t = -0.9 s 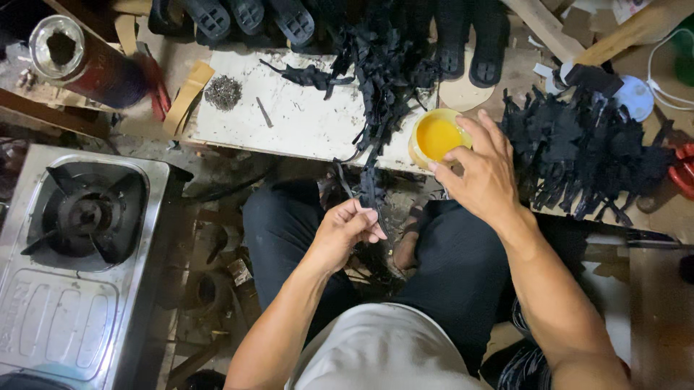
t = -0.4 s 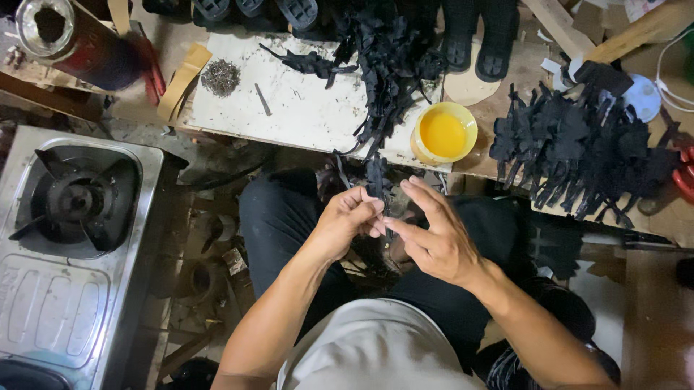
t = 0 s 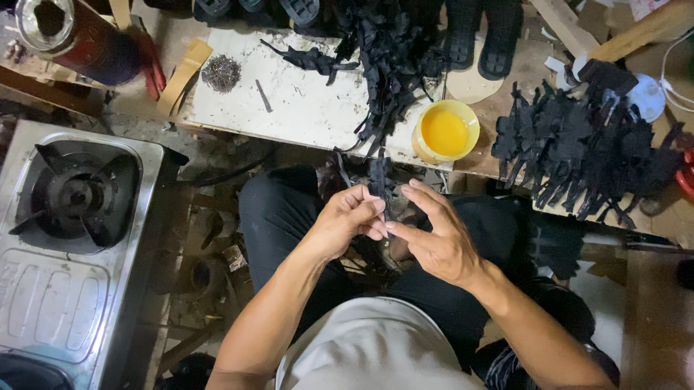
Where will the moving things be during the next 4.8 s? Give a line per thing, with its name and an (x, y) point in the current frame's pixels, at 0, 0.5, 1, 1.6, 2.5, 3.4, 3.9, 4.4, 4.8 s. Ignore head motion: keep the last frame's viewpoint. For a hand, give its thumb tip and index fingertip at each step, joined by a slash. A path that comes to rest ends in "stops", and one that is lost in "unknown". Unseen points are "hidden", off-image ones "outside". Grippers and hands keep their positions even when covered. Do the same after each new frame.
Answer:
black sandal strap piece: (381, 178) (380, 175) (392, 186) outside hidden hidden hidden hidden hidden
black sandal strap piece: (312, 61) (312, 61) (312, 61) (312, 61) (312, 61) (358, 151) (386, 225) (391, 234) (388, 237)
left hand: (380, 201)/(378, 208) (384, 200)/(383, 207) (391, 219)/(387, 225) (389, 248)/(394, 238) (297, 73)/(293, 64) (339, 119)/(344, 111) (351, 177)/(359, 179) (371, 201)/(375, 201) (368, 206)/(373, 205)
right hand: (413, 232)/(390, 224) (409, 229)/(392, 227) (421, 222)/(424, 200) outside (493, 239)/(497, 223) (426, 232)/(434, 205) (394, 237)/(406, 202) (394, 243)/(408, 209) (390, 244)/(401, 208)

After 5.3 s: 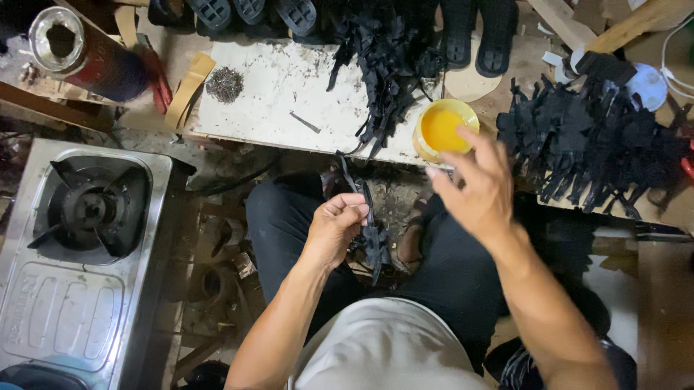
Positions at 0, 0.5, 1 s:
black sandal strap piece: (373, 241) (375, 245) (388, 246)
left hand: (362, 208)/(364, 202) (365, 213)/(370, 205) (379, 216)/(387, 207)
right hand: (431, 174)/(443, 154) (443, 155)/(458, 158) (408, 218)/(391, 201)

